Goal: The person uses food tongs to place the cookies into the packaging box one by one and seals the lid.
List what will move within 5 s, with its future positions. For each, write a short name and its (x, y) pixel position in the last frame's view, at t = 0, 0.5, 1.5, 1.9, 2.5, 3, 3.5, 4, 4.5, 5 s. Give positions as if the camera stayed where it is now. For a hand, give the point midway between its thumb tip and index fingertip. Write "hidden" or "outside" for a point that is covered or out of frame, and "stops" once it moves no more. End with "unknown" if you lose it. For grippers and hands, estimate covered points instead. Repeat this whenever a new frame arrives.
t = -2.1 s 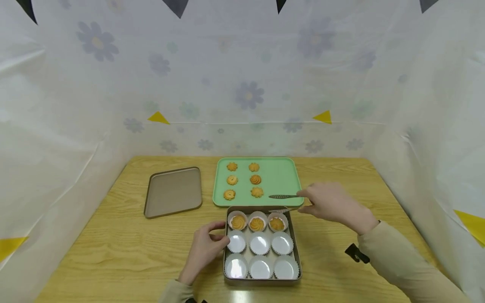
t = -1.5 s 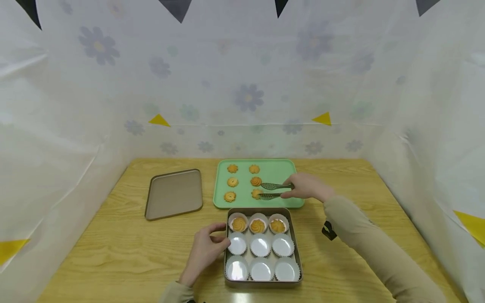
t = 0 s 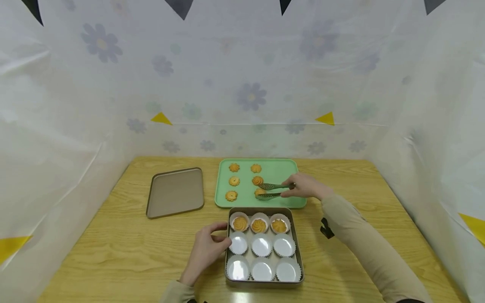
metal food tongs: (278, 190) (279, 190) (280, 193) (280, 192) (279, 194) (279, 193) (275, 194) (261, 222) (257, 229) (254, 231)
golden flower-shaped cookie: (260, 193) (260, 193) (260, 195) (260, 194) (261, 196) (262, 195) (254, 197) (244, 230) (241, 237) (239, 240)
right hand: (283, 192) (285, 192) (285, 195) (286, 193) (284, 196) (285, 195) (280, 197) (275, 226) (266, 230) (265, 233)

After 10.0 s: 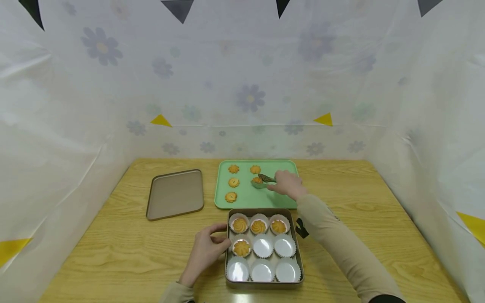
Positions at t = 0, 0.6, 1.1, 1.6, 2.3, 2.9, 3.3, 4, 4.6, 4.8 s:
metal food tongs: (270, 183) (270, 183) (272, 183) (277, 185) (283, 189) (293, 210) (292, 223) (287, 234) (282, 239) (282, 239)
orange-brown swirl cookie: (257, 181) (257, 181) (258, 181) (260, 182) (263, 184) (267, 206) (267, 222) (266, 238) (264, 243) (264, 244)
right hand: (274, 189) (275, 190) (279, 192) (283, 195) (288, 197) (300, 213) (299, 227) (296, 238) (294, 241) (293, 241)

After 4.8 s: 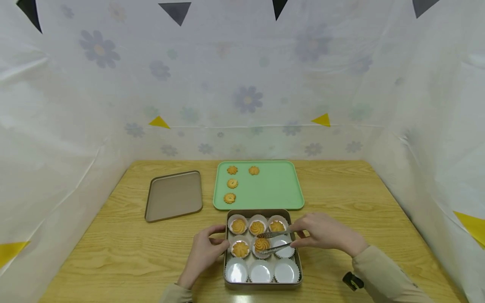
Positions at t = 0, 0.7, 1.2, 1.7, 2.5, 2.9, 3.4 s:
metal food tongs: (280, 240) (279, 242) (278, 242) (279, 241) (282, 227) (284, 190) hidden
right hand: (291, 242) (293, 245) (291, 244) (291, 245) (288, 230) (290, 195) unknown

